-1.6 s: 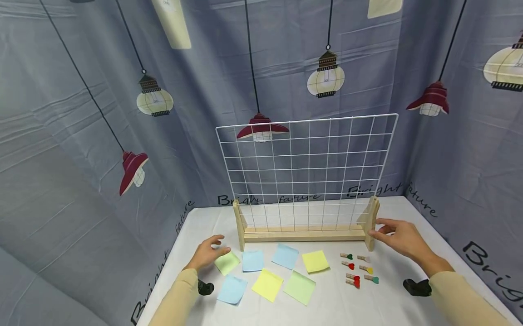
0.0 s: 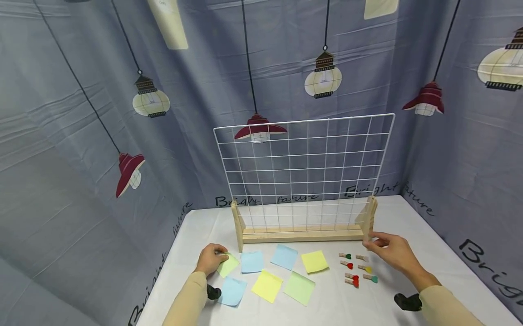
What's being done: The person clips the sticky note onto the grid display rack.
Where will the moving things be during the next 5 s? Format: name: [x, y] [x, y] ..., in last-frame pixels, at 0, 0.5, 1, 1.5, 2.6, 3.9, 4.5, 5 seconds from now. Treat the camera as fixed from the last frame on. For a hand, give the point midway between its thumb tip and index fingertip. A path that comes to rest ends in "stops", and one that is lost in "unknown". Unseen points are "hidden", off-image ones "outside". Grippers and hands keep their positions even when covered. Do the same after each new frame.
green sticky note: [228, 264] [230, 264] [230, 250] [234, 243] [256, 238] [263, 239] [264, 234] [265, 228]
wooden clip with pale heart: [362, 258] [362, 258] [362, 258] [362, 258] [361, 258] [363, 246] [353, 240] [336, 231]
left hand: [233, 255] [231, 252] [227, 241] [232, 234] [252, 229] [259, 229] [261, 225] [262, 219]
right hand: [374, 239] [372, 240] [374, 243] [372, 247] [372, 257] [374, 246] [361, 236] [345, 230]

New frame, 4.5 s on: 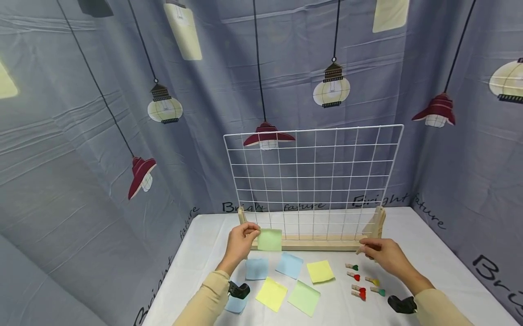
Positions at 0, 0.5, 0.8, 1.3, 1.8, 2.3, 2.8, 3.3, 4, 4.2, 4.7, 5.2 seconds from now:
green sticky note: [270, 240] [271, 234] [270, 235] [268, 236] [268, 234] [269, 232] [268, 221] [272, 206] [273, 194] stops
wooden clip with pale heart: [360, 250] [343, 240] [330, 232] [323, 222] [311, 212] [305, 205] [299, 197] [290, 189] [281, 179] [279, 177] [276, 178] [274, 177]
left hand: [267, 231] [269, 225] [267, 225] [264, 226] [263, 225] [265, 223] [265, 212] [269, 198] [269, 185] stops
right hand: [368, 246] [352, 240] [340, 232] [332, 219] [320, 210] [314, 202] [308, 194] [299, 188] [290, 178] [288, 175] [283, 176] [280, 173]

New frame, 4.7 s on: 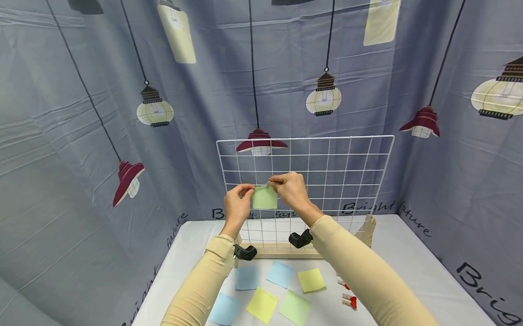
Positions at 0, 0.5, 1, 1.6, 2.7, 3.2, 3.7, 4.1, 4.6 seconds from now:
left hand: [261, 188] [261, 188] [259, 190] [264, 194] [274, 211] [270, 220] [271, 224] [267, 226] [260, 230]
right hand: [276, 182] [273, 180] [276, 180] [279, 190] [301, 212] [318, 223] [327, 228] [332, 231] [337, 232]

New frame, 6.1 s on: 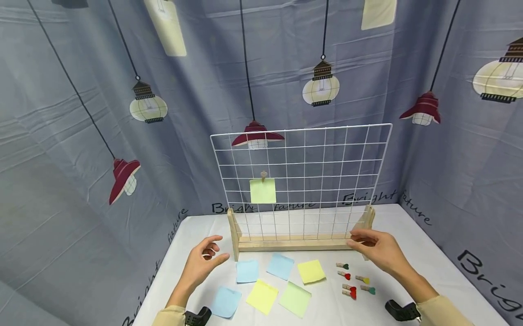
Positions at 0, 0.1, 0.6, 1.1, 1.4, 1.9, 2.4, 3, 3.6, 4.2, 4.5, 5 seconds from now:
blue sticky note: [226, 302] [226, 302] [226, 302] [226, 302] [226, 302] [226, 302] [227, 302] [227, 301] [229, 288] [245, 266] [253, 260] [261, 253]
left hand: [232, 247] [232, 249] [228, 259] [228, 275] [230, 282] [232, 287] [233, 292] [227, 288] [228, 275] [241, 255] [249, 249] [257, 241]
right hand: [355, 237] [358, 238] [361, 243] [362, 248] [362, 249] [363, 251] [366, 251] [364, 254] [367, 256] [370, 261] [371, 265] [375, 275]

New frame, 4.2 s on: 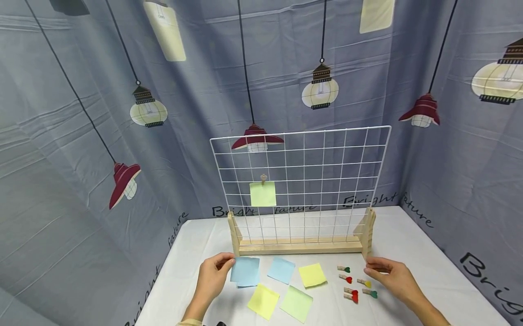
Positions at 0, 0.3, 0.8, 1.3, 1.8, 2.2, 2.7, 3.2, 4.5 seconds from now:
blue sticky note: [245, 270] [253, 263] [262, 256] [266, 252] [269, 253] [270, 253] [272, 252] [278, 250] [292, 243]
wooden clip with yellow heart: [364, 283] [364, 283] [364, 283] [364, 282] [364, 282] [366, 282] [372, 271] [367, 258] [338, 229]
left hand: [242, 259] [249, 252] [257, 244] [262, 241] [264, 242] [265, 242] [268, 241] [275, 238] [289, 230]
right hand: [372, 264] [373, 268] [376, 278] [373, 281] [373, 282] [375, 281] [382, 270] [376, 253] [347, 228]

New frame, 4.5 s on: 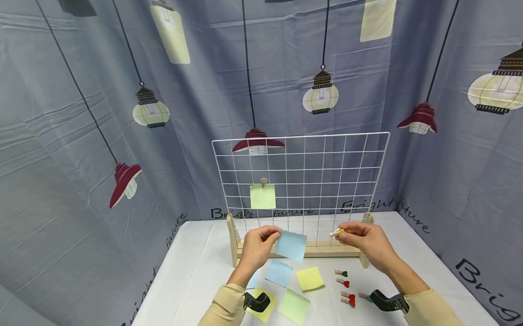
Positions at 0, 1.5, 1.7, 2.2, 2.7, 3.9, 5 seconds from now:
blue sticky note: [291, 245] [299, 212] [298, 208] [296, 202] [295, 199] stops
wooden clip with yellow heart: [337, 232] [314, 191] [311, 189] [307, 184] [301, 183] stops
left hand: [288, 233] [295, 201] [293, 197] [292, 192] [291, 189] [292, 188] [293, 203]
right hand: [345, 232] [325, 192] [321, 189] [316, 184] [309, 181] [310, 178] [313, 200]

